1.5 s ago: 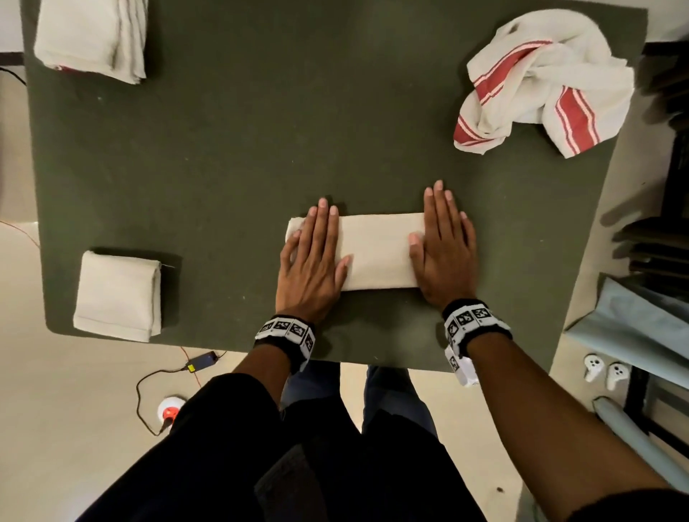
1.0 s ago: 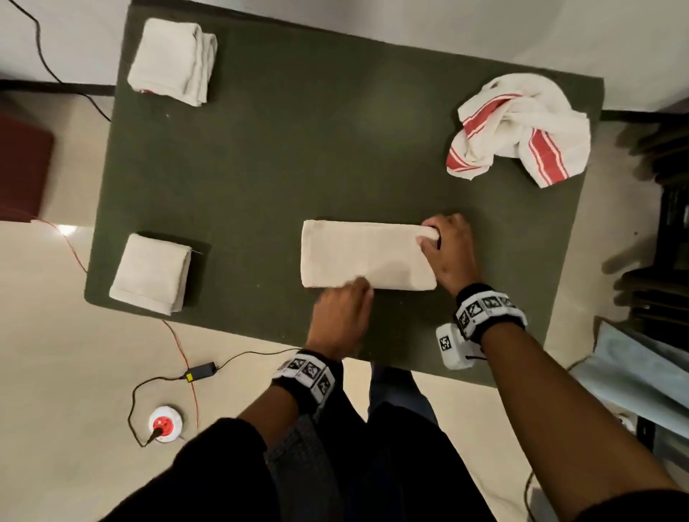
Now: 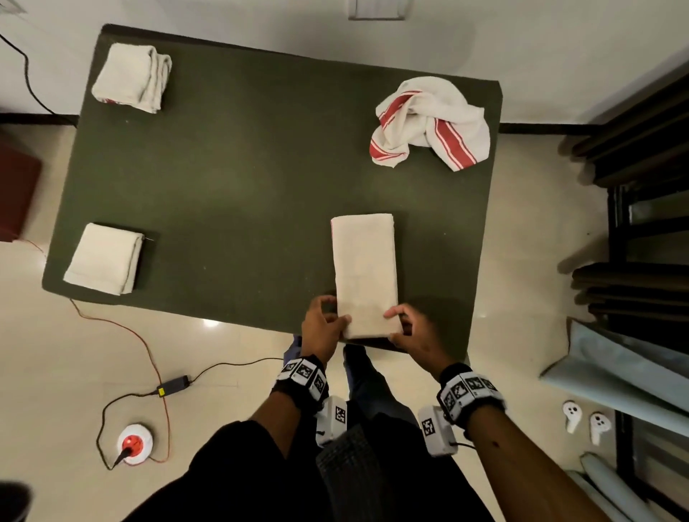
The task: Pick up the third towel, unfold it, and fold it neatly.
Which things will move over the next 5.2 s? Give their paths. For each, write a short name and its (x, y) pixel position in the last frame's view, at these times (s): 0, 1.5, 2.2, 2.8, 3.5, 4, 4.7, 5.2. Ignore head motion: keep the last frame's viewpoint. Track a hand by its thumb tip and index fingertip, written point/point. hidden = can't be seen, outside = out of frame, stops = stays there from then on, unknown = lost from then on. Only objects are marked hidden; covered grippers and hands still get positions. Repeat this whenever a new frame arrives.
white towel with red stripes: (366, 276) (363, 240) stops
left hand: (348, 318)/(336, 301) (343, 239)/(343, 255) (337, 232)/(335, 236) (336, 220)/(333, 213) (349, 218)/(333, 193) (337, 214)/(321, 188) (334, 222)/(310, 203) (353, 278)/(361, 287)
right hand: (392, 341)/(385, 320) (381, 253)/(382, 235) (375, 219)/(372, 219) (377, 212)/(381, 209) (359, 215)/(366, 186) (370, 204)/(376, 177) (366, 211)/(374, 183) (372, 218)/(375, 208)

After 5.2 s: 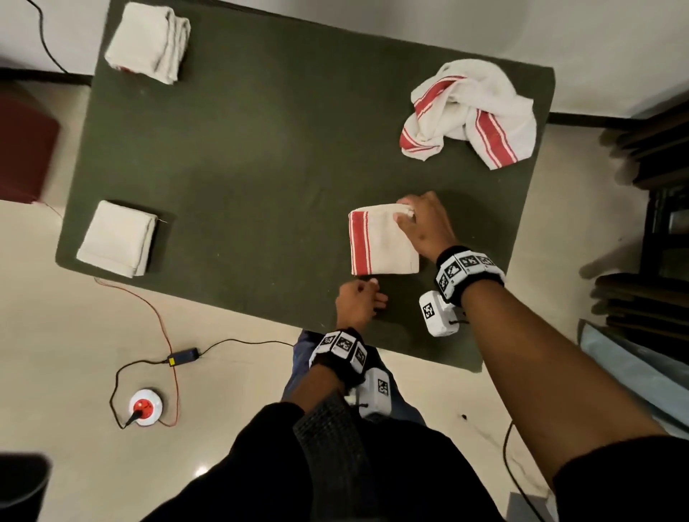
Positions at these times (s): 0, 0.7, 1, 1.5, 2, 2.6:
white towel with red stripes: (383, 239) (427, 304) (434, 300) (430, 298) stops
left hand: (371, 279)/(379, 290) (406, 334)/(411, 332) (392, 298)/(386, 295) (403, 271)/(407, 268) (406, 279)/(414, 273) (405, 284)/(421, 275)
right hand: (397, 217)/(401, 206) (446, 302)/(443, 285) (472, 282)/(479, 264) (456, 283)/(455, 267) (448, 284)/(448, 265) (434, 302)/(424, 276)

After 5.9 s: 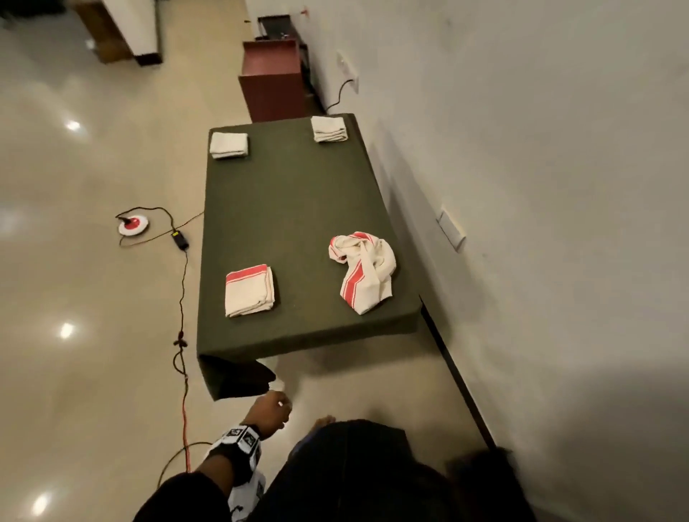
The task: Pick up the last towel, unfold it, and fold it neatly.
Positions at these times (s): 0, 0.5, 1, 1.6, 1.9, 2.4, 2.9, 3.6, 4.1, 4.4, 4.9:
white towel with red stripes: (365, 269) (365, 269) (365, 260) (369, 243) (363, 217) (352, 197) (332, 202) (292, 115) (305, 219) (304, 233) (304, 255)

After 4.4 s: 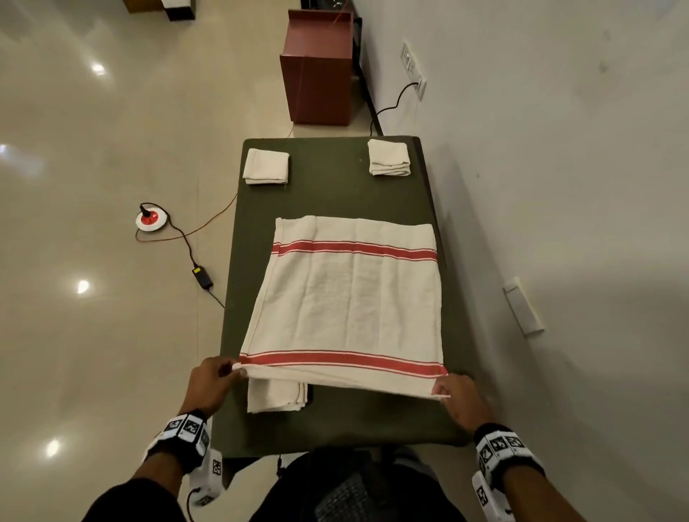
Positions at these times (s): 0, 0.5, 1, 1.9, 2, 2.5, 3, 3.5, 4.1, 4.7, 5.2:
white towel with red stripes: (349, 305) (346, 334) (357, 300) (352, 281) (351, 282) (348, 281) (347, 278) (350, 277) (345, 282) (373, 248) (392, 128)
left hand: (245, 372)/(241, 380) (232, 414)/(225, 415) (253, 302)/(248, 309) (279, 251)/(278, 250) (280, 252)/(277, 252) (259, 243)/(260, 245) (267, 235)/(263, 238) (269, 232)/(263, 230) (440, 330)/(447, 321) (402, 275)/(412, 265) (311, 66)/(320, 52)
right hand: (447, 402)/(439, 402) (452, 432)/(448, 436) (453, 319)/(451, 319) (431, 265)/(429, 260) (432, 263)/(431, 259) (429, 249)/(429, 249) (429, 247)/(428, 247) (430, 250)/(430, 245) (437, 248)/(434, 248) (461, 220)/(456, 223) (476, 36)/(473, 40)

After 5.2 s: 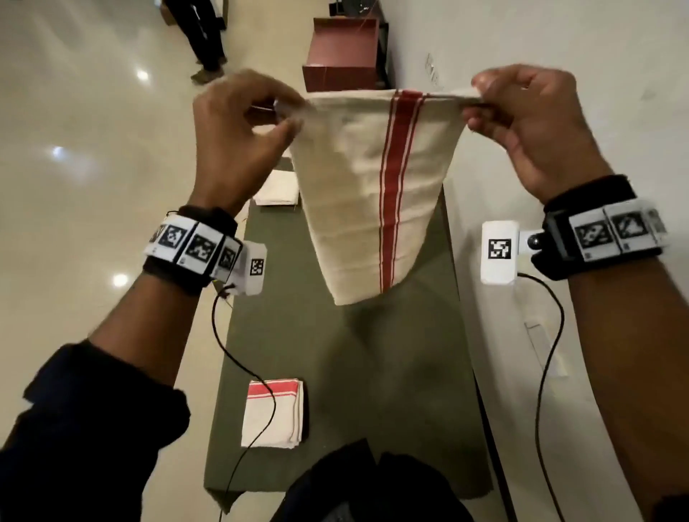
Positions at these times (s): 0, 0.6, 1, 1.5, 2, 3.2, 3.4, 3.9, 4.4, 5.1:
white towel with red stripes: (377, 188) (367, 314) (366, 352) (364, 330) (369, 302) (368, 297) (368, 296) (367, 294) (368, 294) (374, 362)
left hand: (290, 119)/(301, 104) (306, 375)/(317, 375) (296, 487)/(310, 468) (305, 382)/(314, 374) (322, 274)/(326, 272) (327, 252)/(330, 250) (325, 254)/(329, 252) (326, 255)/(314, 255) (327, 328)/(323, 332) (327, 420)/(326, 418)
right hand: (479, 82)/(477, 84) (448, 390)/(445, 383) (415, 473)/(414, 468) (417, 417)/(413, 408) (415, 282)/(412, 274) (410, 258)/(409, 255) (411, 257)/(410, 254) (408, 266)/(418, 254) (409, 327)/(416, 333) (432, 410)/(436, 409)

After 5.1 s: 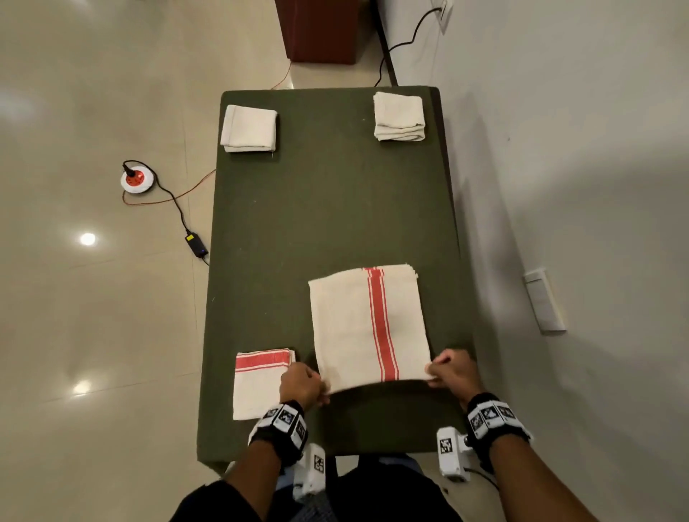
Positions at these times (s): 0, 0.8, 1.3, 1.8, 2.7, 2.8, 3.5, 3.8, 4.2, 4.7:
white towel with red stripes: (369, 327) (377, 353) (375, 352) (375, 349) (372, 349) (372, 350) (370, 333) (370, 323) (369, 318) (366, 315)
left hand: (321, 390)/(320, 389) (320, 319)/(323, 309) (315, 315)/(319, 312) (310, 314)/(319, 307) (332, 411)/(326, 419) (332, 413)/(326, 419) (317, 371)/(319, 365) (318, 317)/(318, 317) (314, 308)/(313, 307) (348, 316)/(331, 287)
right hand: (430, 373)/(435, 373) (413, 306)/(409, 295) (408, 296)/(409, 294) (408, 295)/(409, 290) (429, 389)/(438, 397) (432, 392)/(440, 398) (425, 355)/(421, 342) (417, 305)/(416, 300) (416, 293)/(416, 290) (377, 305)/(374, 283)

